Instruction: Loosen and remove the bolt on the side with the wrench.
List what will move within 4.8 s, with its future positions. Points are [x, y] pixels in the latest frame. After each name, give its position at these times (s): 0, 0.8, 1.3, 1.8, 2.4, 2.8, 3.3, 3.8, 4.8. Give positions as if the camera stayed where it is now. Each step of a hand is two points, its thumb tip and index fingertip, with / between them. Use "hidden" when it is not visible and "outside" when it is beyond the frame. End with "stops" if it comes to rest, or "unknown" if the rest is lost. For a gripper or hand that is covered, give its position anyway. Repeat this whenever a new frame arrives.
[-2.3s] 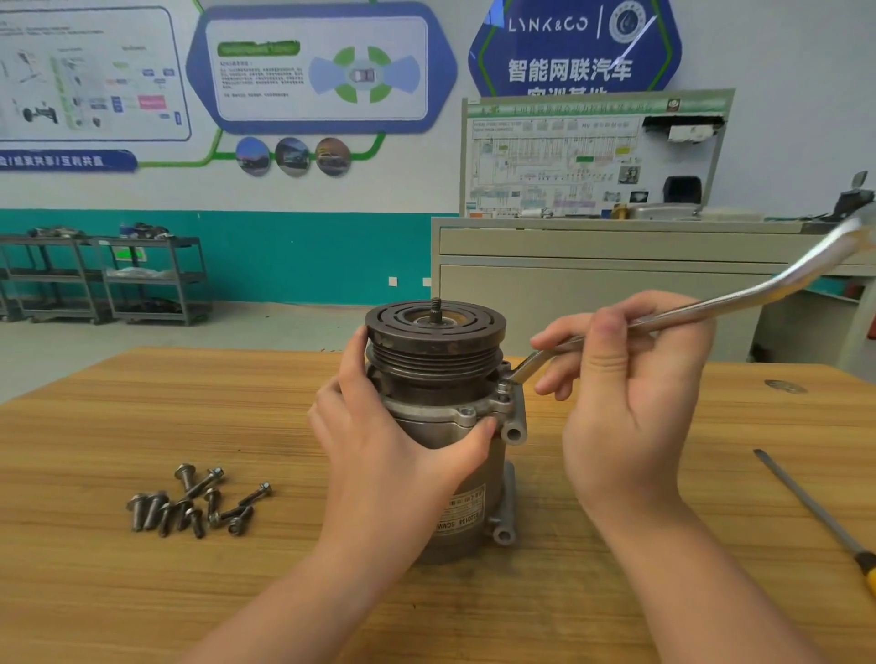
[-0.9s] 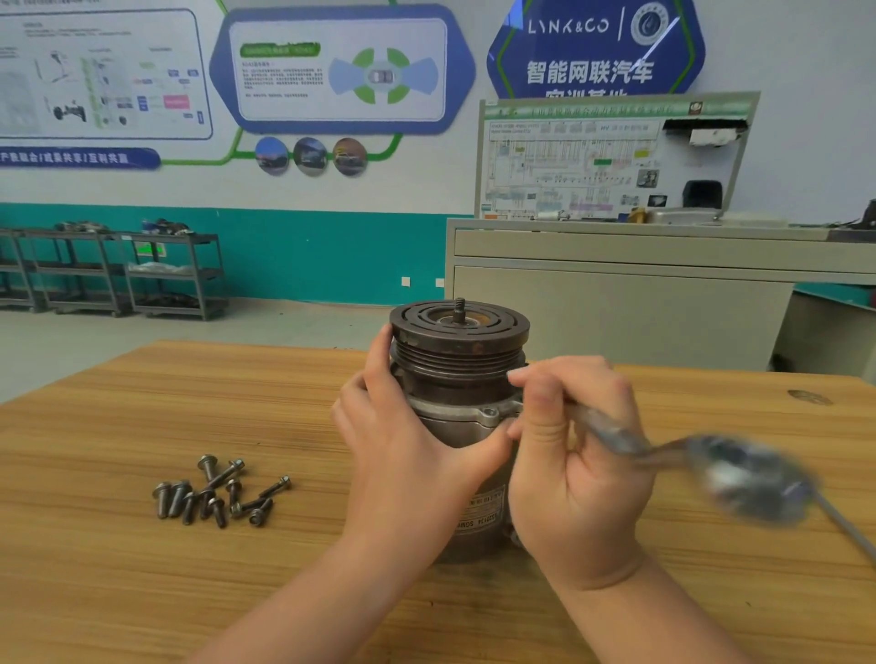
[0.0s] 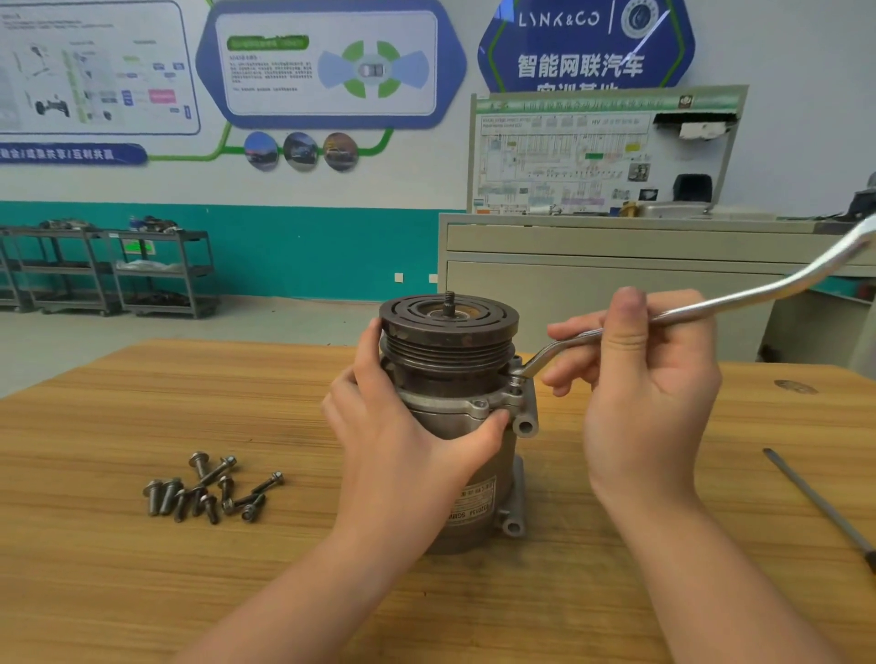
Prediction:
silver offset ring wrench: [677, 315] [666, 329] [667, 368] [578, 437] [599, 341] [580, 334] [708, 316] [637, 345] [670, 337]
right hand: [642, 281]/[623, 307] [663, 296]/[633, 317] [646, 328]/[622, 335] [542, 373]/[512, 379] [585, 314]/[570, 324] [576, 310]/[551, 314] [707, 277]/[700, 302] [566, 324]/[557, 338] [670, 301]/[637, 324]

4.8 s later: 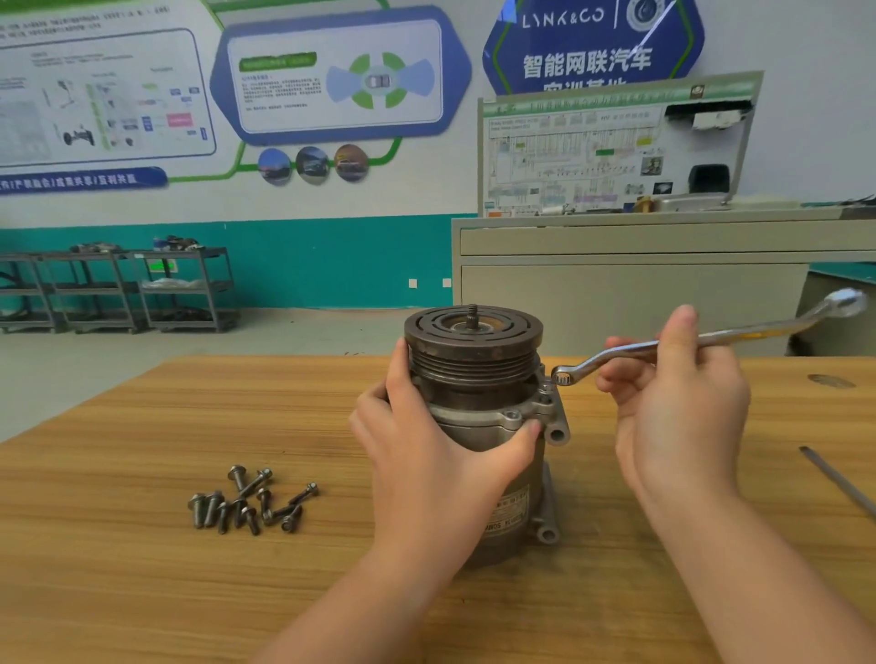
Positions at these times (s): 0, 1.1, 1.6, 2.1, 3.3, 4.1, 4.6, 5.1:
silver offset ring wrench: [698, 341] [635, 334] [687, 363] [624, 346] [643, 350] [662, 392] [695, 411] [655, 291]
steel bolt: [545, 392] [545, 392] [530, 393] [534, 391] [532, 390] [529, 393] [533, 389] [525, 391]
left hand: [548, 449]/[415, 330] [546, 449]/[414, 332] [526, 441]/[406, 328] stops
right hand: [696, 304]/[663, 328] [644, 312]/[624, 324] [648, 333]/[619, 341] [622, 330]/[615, 338] [631, 328]/[620, 333] [628, 349]/[603, 347] [658, 369]/[662, 366] [645, 258]/[630, 278]

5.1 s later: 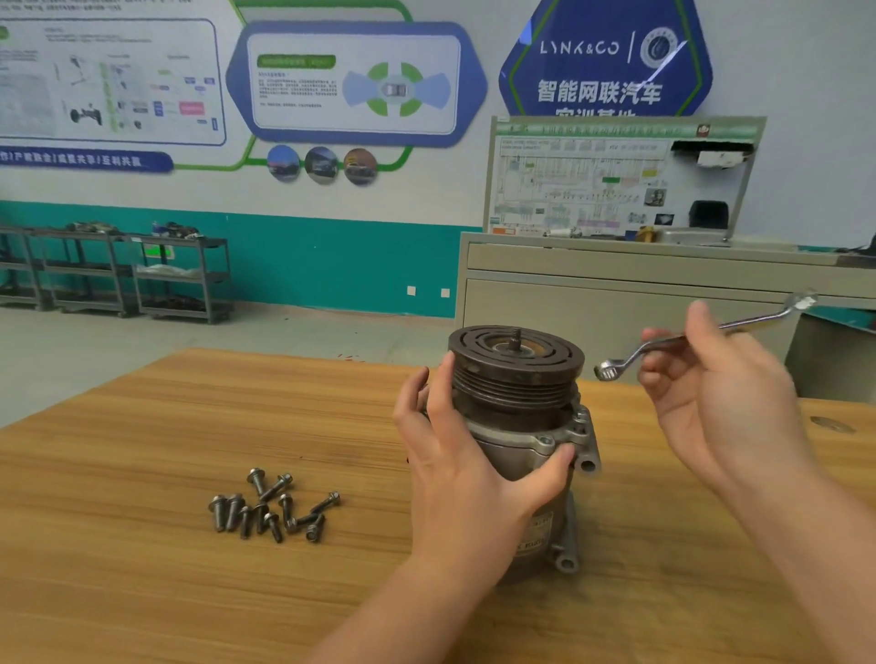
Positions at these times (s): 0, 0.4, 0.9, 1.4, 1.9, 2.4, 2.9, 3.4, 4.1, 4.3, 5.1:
silver offset ring wrench: [705, 333] [726, 410] [767, 440] [709, 362] [743, 426] [656, 379] [760, 386] [761, 432] [758, 366] [751, 392] [729, 388]
steel bolt: [579, 420] [577, 427] [583, 422] [583, 420] [583, 425] [573, 419] [587, 422] [581, 419] [583, 420] [582, 422] [561, 418]
left hand: [575, 466]/[472, 358] [576, 464]/[473, 355] [583, 472]/[467, 354] [582, 467]/[462, 358] [575, 463]/[464, 355] [571, 461]/[460, 355] [571, 462]/[465, 353] [572, 461]/[467, 353] [578, 463]/[473, 352] [577, 460]/[473, 355] [593, 423]/[596, 417]
right hand: [696, 300]/[682, 318] [631, 385]/[647, 379] [709, 406]/[735, 401] [711, 342]/[680, 341] [668, 394]/[648, 383] [649, 365]/[655, 359] [713, 351]/[728, 369] [738, 388]/[719, 399] [720, 333]/[715, 351] [671, 364]/[684, 372] [710, 369]/[718, 367]

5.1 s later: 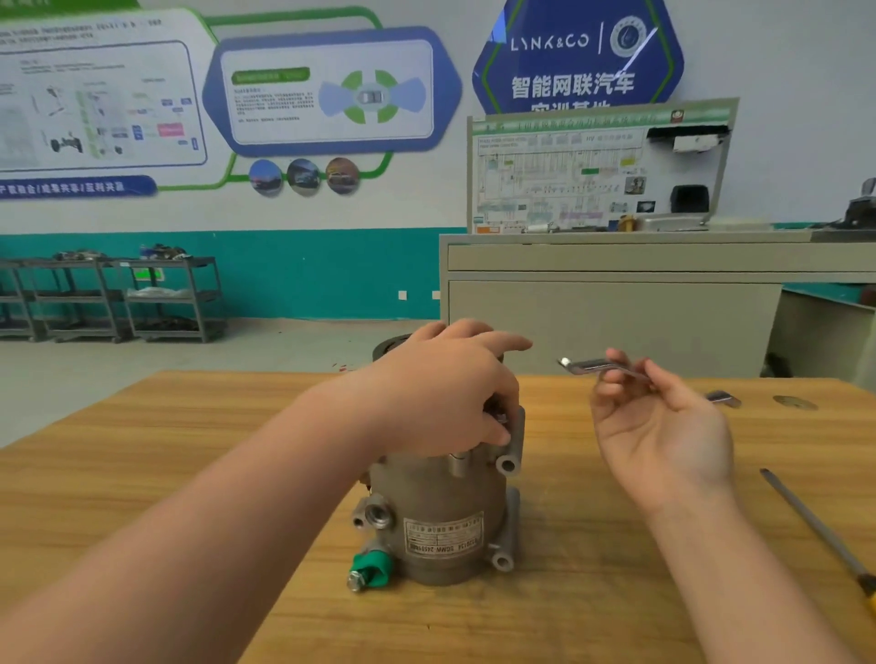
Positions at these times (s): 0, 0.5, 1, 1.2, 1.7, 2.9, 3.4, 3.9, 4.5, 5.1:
silver offset ring wrench: [646, 378] [638, 397] [635, 404] [634, 405] [626, 420] stops
steel bolt: [501, 418] hidden hidden hidden [492, 421] [492, 417] hidden hidden hidden [488, 327]
left hand: [514, 422]/[520, 415] [519, 433]/[523, 405] [510, 416]/[519, 421] [514, 421]/[523, 407] [498, 417]/[519, 417] [493, 425]/[521, 418] [521, 427]/[511, 412] [514, 422]/[507, 410] [508, 420]/[513, 414] [495, 312]/[500, 314]
right hand: [631, 360]/[633, 358] [610, 377]/[616, 376] [606, 387]/[607, 383] [603, 387]/[604, 384] [596, 401]/[598, 398] stops

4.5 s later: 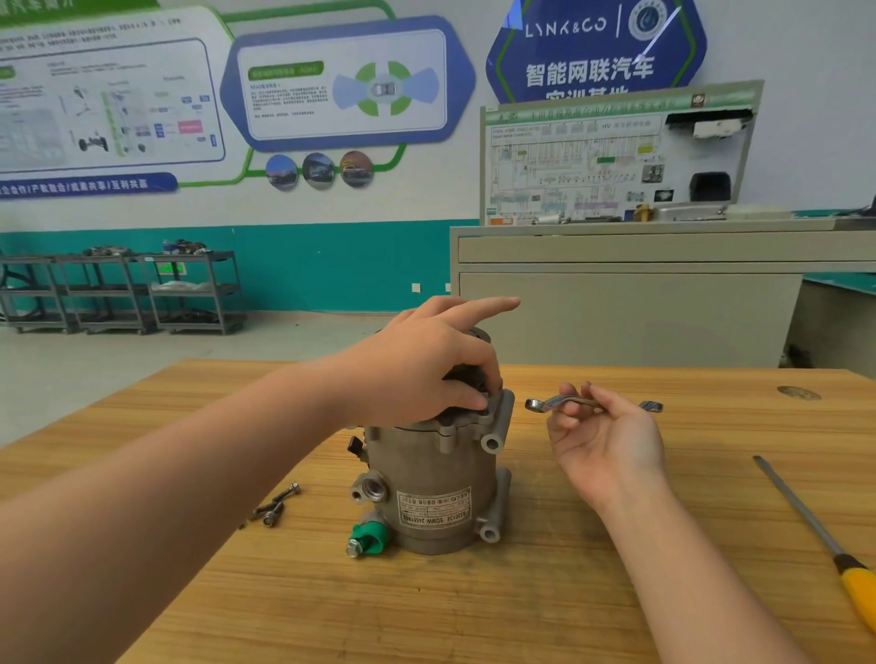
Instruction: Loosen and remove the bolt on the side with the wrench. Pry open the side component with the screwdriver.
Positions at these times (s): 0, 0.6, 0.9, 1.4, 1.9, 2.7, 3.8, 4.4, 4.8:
silver offset ring wrench: [594, 404] [596, 409] [573, 425] [547, 453] [612, 485] [585, 506] stops
yellow-handled screwdriver: [829, 541] [829, 541] [829, 541] [829, 541] [829, 541] [705, 478] [745, 512] [733, 520] [665, 516]
steel bolt: hidden [478, 316] [283, 398] hidden hidden hidden hidden hidden hidden
metal AC compressor with pulley: [431, 441] [431, 441] [431, 441] [431, 441] [429, 439] [439, 443] [455, 449] stops
left hand: [492, 401]/[496, 395] [478, 301]/[483, 303] [292, 388]/[302, 383] [274, 461]/[279, 454] [418, 432]/[408, 359] [449, 446]/[432, 372] [462, 463]/[389, 361] [454, 452]/[391, 359] [460, 454]/[395, 360]
right hand: [579, 387]/[578, 383] [581, 390]/[581, 385] [566, 404]/[562, 401] [562, 437]/[554, 455] [625, 471]/[620, 477] [670, 419]/[660, 427] [567, 444]/[611, 481] [555, 452]/[604, 489] [550, 460]/[556, 485]

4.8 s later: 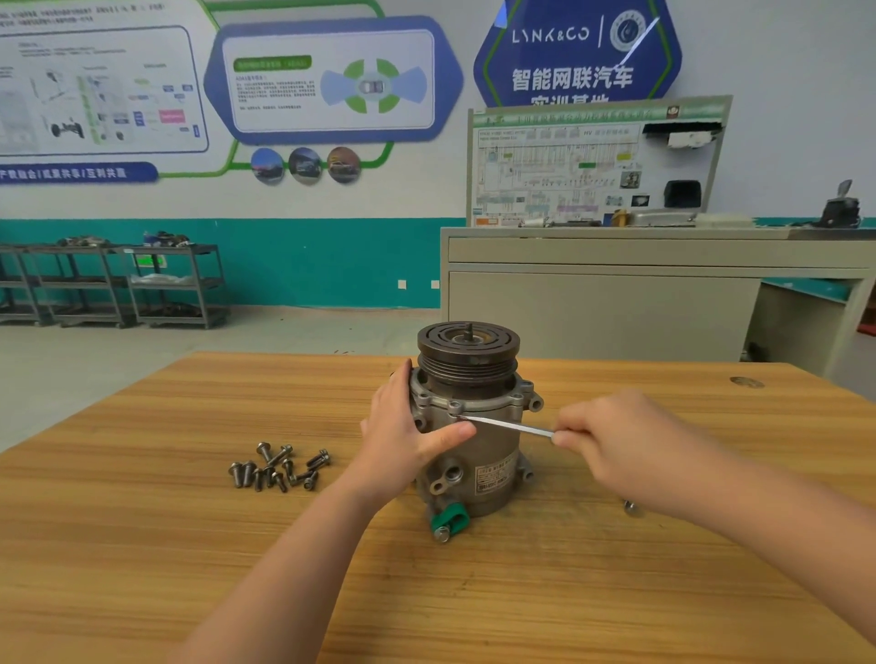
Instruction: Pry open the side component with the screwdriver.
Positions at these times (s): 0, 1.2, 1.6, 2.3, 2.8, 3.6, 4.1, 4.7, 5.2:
yellow-handled screwdriver: [630, 448] [591, 469] [591, 477] [598, 497] [581, 460] [611, 450] [588, 477] [591, 467] [597, 478]
left hand: [480, 422]/[419, 351] [482, 426]/[407, 353] [479, 422]/[399, 356] [479, 422]/[398, 358] [513, 425]/[406, 362] [497, 433]/[419, 362] [491, 428]/[421, 367] [499, 443]/[418, 383] [496, 437]/[424, 388]
right hand: [548, 426]/[552, 446] [544, 447]/[545, 461] [543, 455]/[542, 465] [544, 488]/[534, 480] [524, 427]/[513, 423] [557, 439]/[523, 437] [541, 462]/[507, 466] [540, 445]/[544, 472] [557, 451]/[539, 453]

